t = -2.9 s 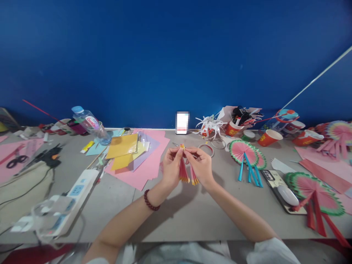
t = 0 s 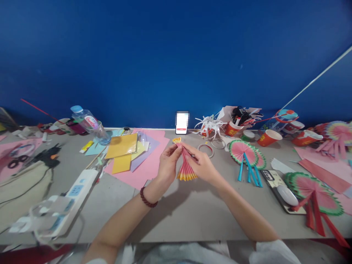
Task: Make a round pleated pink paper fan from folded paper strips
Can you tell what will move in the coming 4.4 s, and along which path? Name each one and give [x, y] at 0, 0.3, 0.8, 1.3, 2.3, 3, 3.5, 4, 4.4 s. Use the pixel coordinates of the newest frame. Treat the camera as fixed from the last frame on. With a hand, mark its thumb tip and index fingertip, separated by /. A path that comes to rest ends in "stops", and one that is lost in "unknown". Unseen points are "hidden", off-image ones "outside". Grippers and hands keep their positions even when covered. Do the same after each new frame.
pleated pink paper fan with yellow edges: [183, 158] [184, 157] [183, 154] [182, 154] [181, 154] [181, 153] [178, 151] [174, 149] [174, 146]
left hand: [182, 147]/[179, 145] [185, 149]/[184, 143] [182, 146]/[180, 144] [179, 144]/[177, 141] [181, 145]/[179, 140] [181, 145]/[177, 139] [177, 143]/[173, 139] [171, 141]/[167, 140] [173, 140]/[171, 139]
right hand: [187, 156]/[180, 140] [187, 156]/[179, 141] [184, 156]/[182, 149] [184, 159]/[183, 155] [183, 161]/[182, 155] [183, 163]/[182, 157] [179, 164]/[177, 151] [175, 167]/[176, 147] [179, 165]/[175, 148]

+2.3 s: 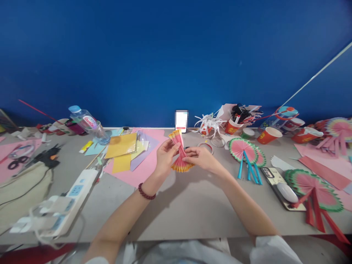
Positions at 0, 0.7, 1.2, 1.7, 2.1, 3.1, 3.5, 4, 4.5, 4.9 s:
pleated pink paper fan with yellow edges: [181, 153] [180, 152] [178, 149] [174, 148] [174, 145] [177, 145] [178, 146] [180, 148] stops
left hand: [180, 143]/[178, 139] [180, 143]/[176, 138] [176, 141]/[172, 138] [170, 140]/[166, 139] [172, 139]/[170, 138] [179, 142]/[176, 140] [179, 142]/[177, 139] [182, 144]/[180, 141] [183, 146]/[180, 143] [182, 147]/[182, 143]
right hand: [183, 159]/[182, 154] [182, 161]/[181, 156] [179, 163]/[177, 150] [174, 165]/[176, 146] [179, 164]/[174, 147] [180, 159]/[179, 155] [181, 156]/[177, 157] [185, 158]/[176, 160] [183, 162]/[178, 163] [182, 161]/[178, 164]

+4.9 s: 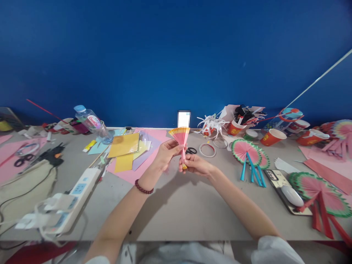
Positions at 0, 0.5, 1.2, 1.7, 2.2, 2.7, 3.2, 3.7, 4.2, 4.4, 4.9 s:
pleated pink paper fan with yellow edges: [183, 149] [182, 147] [178, 149] [178, 154] [188, 157] [187, 158] [189, 153] [190, 150] [192, 153] [193, 152] [195, 150]
left hand: [185, 147]/[184, 143] [189, 150]/[187, 146] [178, 139]/[180, 135] [180, 141]/[184, 143] [192, 158]/[196, 162] [194, 157]/[195, 162] [194, 157]/[195, 154] [187, 153]/[189, 157] [197, 163]/[195, 158] [193, 157]/[192, 158] [186, 154]/[188, 160]
right hand: [184, 161]/[180, 164] [181, 158]/[180, 162] [180, 158]/[178, 161] [180, 162]/[174, 157] [186, 159]/[186, 151] [189, 155]/[191, 154] [199, 148]/[199, 146] [199, 161]/[192, 136] [193, 152]/[192, 152] [195, 150]/[194, 151] [191, 157]/[188, 150]

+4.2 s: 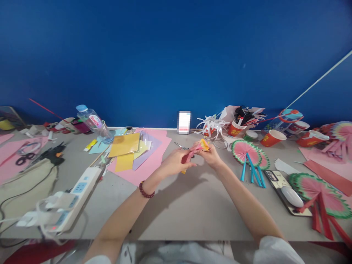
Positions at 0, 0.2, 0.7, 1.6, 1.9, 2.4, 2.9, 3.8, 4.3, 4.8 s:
pleated pink paper fan with yellow edges: [192, 153] [194, 152] [196, 149] [196, 147] [196, 146] [194, 148] stops
left hand: [197, 163]/[196, 157] [193, 156]/[193, 158] [187, 153]/[188, 159] [184, 151]/[184, 156] [184, 152]/[185, 158] [186, 153]/[185, 160] [185, 153]/[183, 161] [183, 154]/[186, 159] [198, 165]/[197, 152] [187, 154]/[189, 160]
right hand: [193, 152]/[193, 152] [195, 150]/[195, 151] [191, 157]/[189, 150] [194, 156]/[190, 143] [206, 157]/[195, 137] [204, 143]/[202, 132] [204, 140]/[204, 141] [198, 150]/[196, 145] [195, 151]/[195, 150] [190, 158]/[188, 150]

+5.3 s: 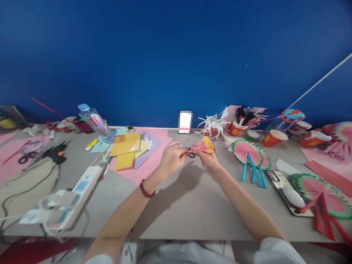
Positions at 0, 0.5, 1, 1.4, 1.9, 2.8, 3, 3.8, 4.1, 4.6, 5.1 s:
pleated pink paper fan with yellow edges: [197, 148] [197, 147] [197, 147] [201, 145] [199, 142] [193, 143] [193, 145] [190, 151] [188, 150] [184, 146] [178, 142]
left hand: [189, 152]/[190, 157] [191, 157]/[193, 154] [185, 150]/[191, 141] [191, 155]/[190, 146] [191, 157]/[187, 147] [190, 148]/[190, 144] [190, 149]/[190, 143] [191, 152]/[192, 154] [190, 150]/[188, 151] [187, 149]/[185, 149] [180, 143]/[178, 145]
right hand: [194, 150]/[192, 150] [192, 149]/[192, 146] [190, 153]/[189, 146] [196, 147]/[195, 145] [200, 145]/[197, 140] [199, 145]/[196, 141] [197, 145]/[197, 143] [192, 151]/[191, 149] [190, 150]/[190, 150] [188, 151]/[188, 149] [187, 155]/[192, 157]

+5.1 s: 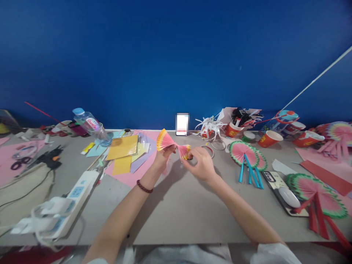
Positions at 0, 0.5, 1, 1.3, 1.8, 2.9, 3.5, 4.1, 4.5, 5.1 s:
pleated pink paper fan with yellow edges: [175, 145] [175, 145] [175, 145] [175, 145] [177, 152] [181, 154] [183, 157] [184, 158] [181, 152] [178, 149]
left hand: [177, 146]/[174, 149] [175, 145]/[172, 148] [175, 145]/[173, 148] [175, 145]/[174, 148] [176, 152]/[176, 153] [181, 153]/[181, 154] [184, 158]/[185, 157] [185, 158]/[187, 154] [182, 154]/[184, 149] [178, 148]/[177, 145]
right hand: [184, 159]/[189, 160] [182, 161]/[187, 166] [183, 159]/[188, 160] [186, 159]/[186, 161] [181, 162]/[183, 164] [195, 152]/[193, 155] [197, 150]/[193, 152] [200, 144]/[198, 141] [200, 147]/[197, 148] [197, 148]/[194, 145]

